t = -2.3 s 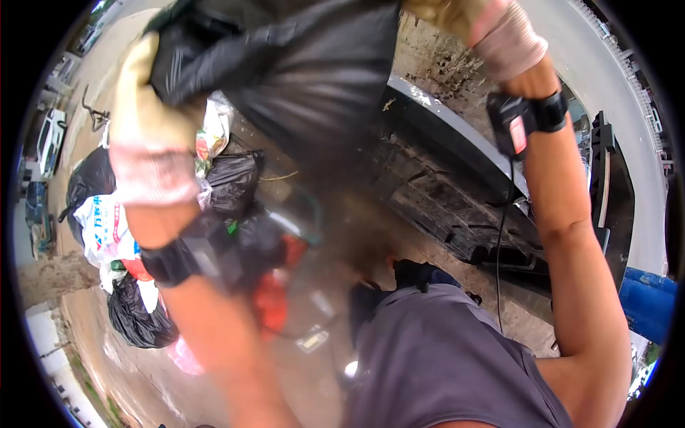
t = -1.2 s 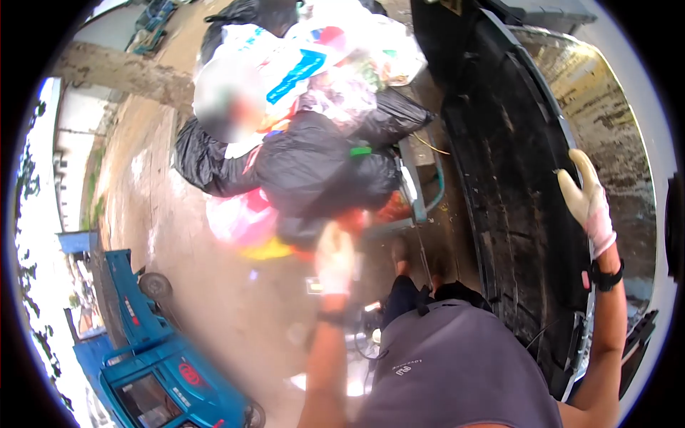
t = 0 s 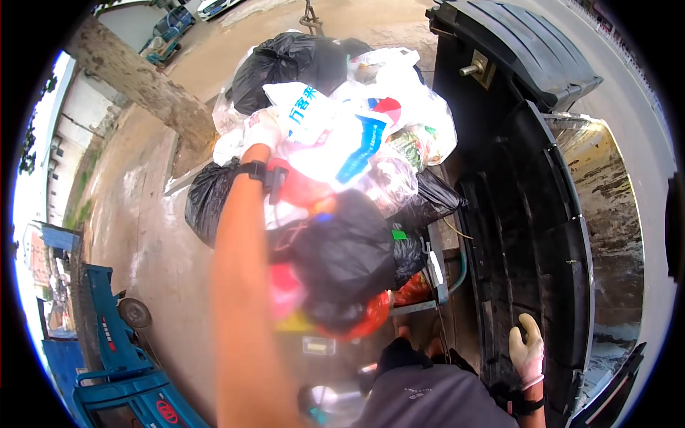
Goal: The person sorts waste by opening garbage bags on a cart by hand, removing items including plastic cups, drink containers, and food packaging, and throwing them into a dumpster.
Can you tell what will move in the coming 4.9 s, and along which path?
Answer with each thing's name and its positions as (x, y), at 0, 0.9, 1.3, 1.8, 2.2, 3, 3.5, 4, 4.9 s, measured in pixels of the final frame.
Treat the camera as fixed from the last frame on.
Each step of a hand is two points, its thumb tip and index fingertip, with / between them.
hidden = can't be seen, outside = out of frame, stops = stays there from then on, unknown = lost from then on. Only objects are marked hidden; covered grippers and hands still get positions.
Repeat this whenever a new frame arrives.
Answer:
white plastic bag with blue print: (326, 131) (423, 264) (430, 287) (424, 284) (413, 293) (426, 285) (426, 284) (428, 290) (414, 321)
small red and blue cartons: hidden hidden hidden hidden hidden (445, 284) (445, 284) (450, 288) (479, 343)
left hand: (288, 122)/(283, 118) (425, 298)/(430, 289) (417, 318)/(431, 306) (410, 320)/(420, 310) (408, 330)/(392, 301) (405, 294)/(409, 291) (404, 295)/(407, 292) (413, 308)/(414, 299) (406, 317)/(400, 302)
right hand: (516, 332)/(523, 319) (484, 275)/(489, 254) (453, 303)/(448, 292) (429, 292)/(439, 286) (431, 299)/(439, 298) (434, 304)/(445, 285) (434, 297)/(441, 274) (440, 296)/(442, 287) (467, 343)/(465, 337)

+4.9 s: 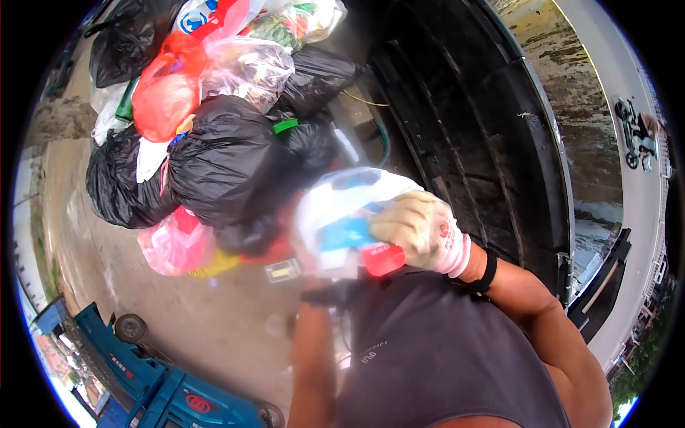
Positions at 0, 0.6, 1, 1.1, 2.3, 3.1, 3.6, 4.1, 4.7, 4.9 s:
white plastic bag with blue print: (342, 217) (358, 208) (322, 272) (284, 310) (281, 329) stops
small red and blue cartons: (364, 241) (389, 247) (256, 370) (240, 400) hidden hidden hidden hidden hidden hidden
black garbage bag with food waste: (131, 39) (131, 39) (131, 39) (131, 39) (131, 39) (137, 13) (132, 25) (273, 73) (361, 149) (356, 147)
left hand: (317, 216)/(307, 200) (315, 233)/(314, 221) (286, 332)/(277, 325) (270, 364)/(267, 361) (221, 230)/(192, 222) (127, 27)/(102, 24) unknown
right hand: (388, 235)/(378, 227) (409, 216)/(411, 207) (305, 316)/(303, 304) (288, 360)/(266, 341) (513, 66)/(540, 52) (517, 70)/(537, 55) (514, 68)/(535, 56) (512, 71)/(534, 57) (407, 148)/(401, 129) (375, 152)/(366, 138)

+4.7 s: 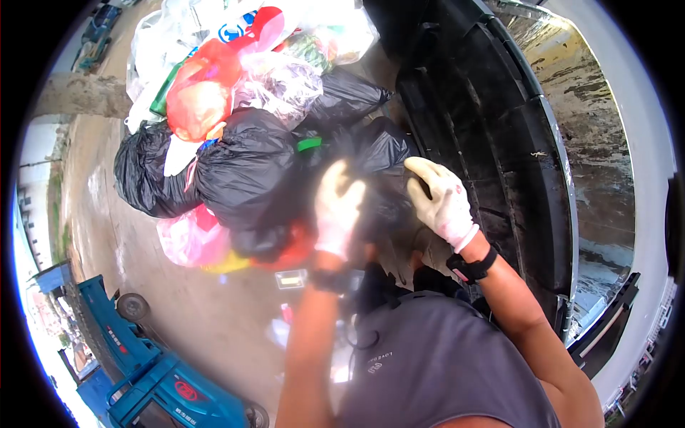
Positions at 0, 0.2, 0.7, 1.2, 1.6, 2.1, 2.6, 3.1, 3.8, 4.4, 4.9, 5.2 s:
black garbage bag with food waste: (375, 177) (366, 175) (354, 175) (350, 174) (342, 178) (347, 171) (343, 172) (330, 172) (333, 175) (339, 175) (351, 172) (351, 169)
left hand: (359, 184)/(344, 164) (351, 193)/(335, 171) (348, 192)/(333, 172) (357, 192)/(352, 191) (342, 203)/(341, 201) (335, 197)/(325, 174) (387, 206)/(376, 170) (358, 211)/(360, 215) (367, 235)/(364, 237) (343, 220)/(326, 201) (325, 172)/(326, 156) (311, 184)/(310, 156)
right hand: (416, 181)/(412, 162) (386, 182)/(380, 167) (375, 179)/(377, 170) (381, 169)/(381, 158) (404, 150)/(399, 142) (414, 158)/(405, 147) (406, 156)/(397, 145) (374, 150)/(375, 121) (374, 112)/(367, 104) (373, 131)/(372, 118) (382, 138)/(374, 116) (392, 128)/(388, 113)

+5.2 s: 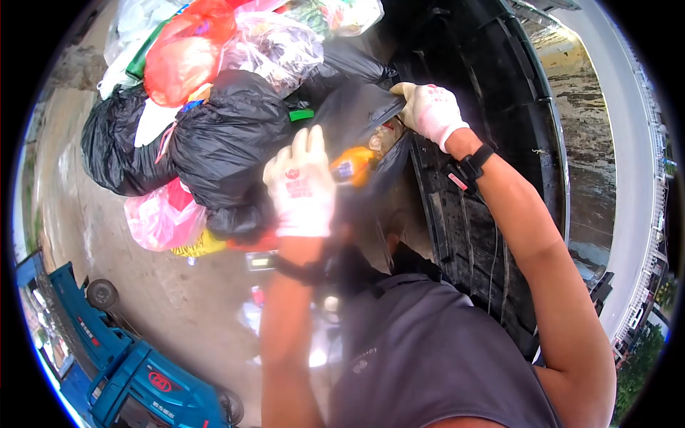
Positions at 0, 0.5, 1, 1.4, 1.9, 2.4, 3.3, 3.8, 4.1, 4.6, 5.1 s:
black garbage bag with food waste: (359, 144) (350, 149) (362, 146) (371, 152) (369, 154) (360, 164) (359, 169) (357, 145) stops
yellow winged cup holder: hidden (392, 112) (392, 112) (392, 112) (396, 124) (352, 105) (325, 134) (302, 109) (424, 112) (572, 142) (607, 189)
yellow and red paper cup: hidden hidden hidden hidden hidden (347, 128) (302, 146) (268, 125) (384, 122) (550, 118) (604, 199)
left hand: (312, 157)/(314, 126) (275, 191)/(274, 172) (327, 168)/(295, 126) (376, 119)/(364, 95) (369, 121)/(367, 116) (302, 115)/(298, 102) (248, 153)/(251, 139) (226, 151)/(231, 130) (311, 140)/(321, 108) (503, 111)/(508, 115) (481, 151)/(491, 148)
right hand: (401, 106)/(397, 90) (416, 79)/(410, 86) (408, 90)/(406, 94) (416, 106)/(412, 103) (422, 99)/(415, 99) (409, 100)/(406, 100) (406, 108)/(401, 100) (416, 127)/(430, 87) (418, 154)/(413, 77) (585, 162)/(554, 126) (610, 218)/(619, 203)

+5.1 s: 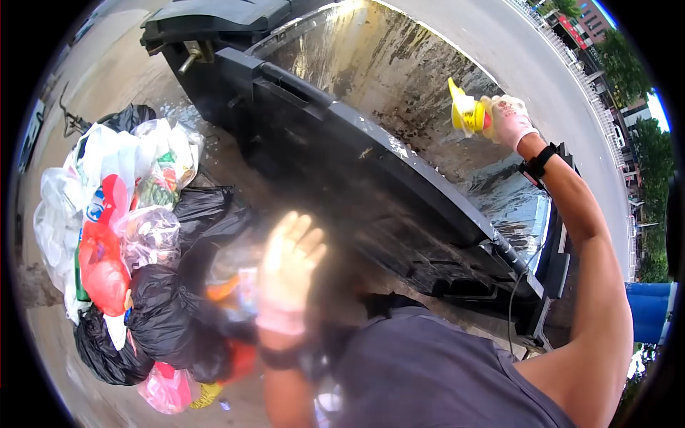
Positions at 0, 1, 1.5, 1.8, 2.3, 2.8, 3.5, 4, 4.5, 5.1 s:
black garbage bag with food waste: (227, 278) (227, 278) (227, 278) (227, 278) (227, 278) (227, 278) (227, 278) (227, 278) (237, 291) (234, 278)
yellow winged cup holder: (459, 109) (472, 134) (481, 121) (457, 129) (314, 231) (278, 327) (244, 356) (244, 356) hidden hidden
yellow and red paper cup: (469, 117) (474, 134) (474, 123) (465, 139) (309, 259) (245, 367) outside (248, 401) stops
orange snack wrapper: (222, 289) (222, 289) (222, 289) (222, 289) (222, 289) (222, 289) (222, 289) (222, 289) (225, 290) (224, 234)
multicolored drink pouch: (247, 291) (247, 291) (247, 291) (247, 291) (247, 291) (247, 291) (247, 291) (247, 291) (251, 282) (276, 243)
left hand: (275, 232)/(293, 213) (245, 259)/(260, 237) (248, 257)/(261, 237) (302, 263)/(296, 236) (315, 297)/(311, 276) (274, 392)/(265, 387) outside (249, 372)/(228, 366) (254, 344)/(249, 330) (250, 340)/(247, 327)
right hand: (490, 125)/(487, 104) (490, 145)/(489, 126) (492, 151)/(497, 129) (476, 135)/(466, 110) (326, 243)/(298, 182) (289, 346)/(252, 325) (267, 295)/(256, 285) (249, 294)/(228, 257) (238, 277)/(235, 264) (250, 233)/(258, 219)

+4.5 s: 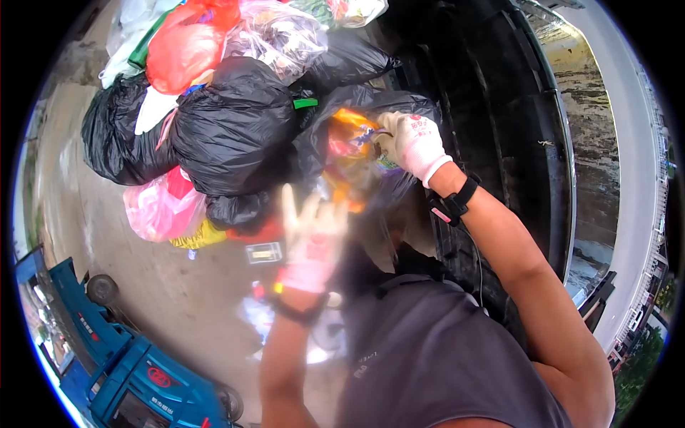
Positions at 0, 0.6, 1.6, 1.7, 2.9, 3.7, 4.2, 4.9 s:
black garbage bag with food waste: (364, 152) (376, 138) (381, 147) (382, 148) (374, 151) stops
orange snack wrapper: (351, 141) (437, 90) hidden hidden hidden hidden (427, 120) (427, 120)
multicolored drink pouch: (383, 155) (480, 144) hidden hidden hidden hidden hidden hidden
left hand: (333, 219)/(341, 201) (336, 213)/(344, 197) (326, 160)/(308, 142) (317, 158)/(308, 156) (303, 167)/(283, 147) (281, 187)/(282, 159) (293, 208)/(281, 172) (286, 201)/(282, 170)
right hand: (373, 139)/(376, 126) (462, 114)/(466, 110) (390, 148)/(390, 126) (395, 156)/(395, 134) (355, 179)/(358, 165) (399, 141)/(406, 131) (374, 192)/(367, 178) (384, 160)/(384, 152)

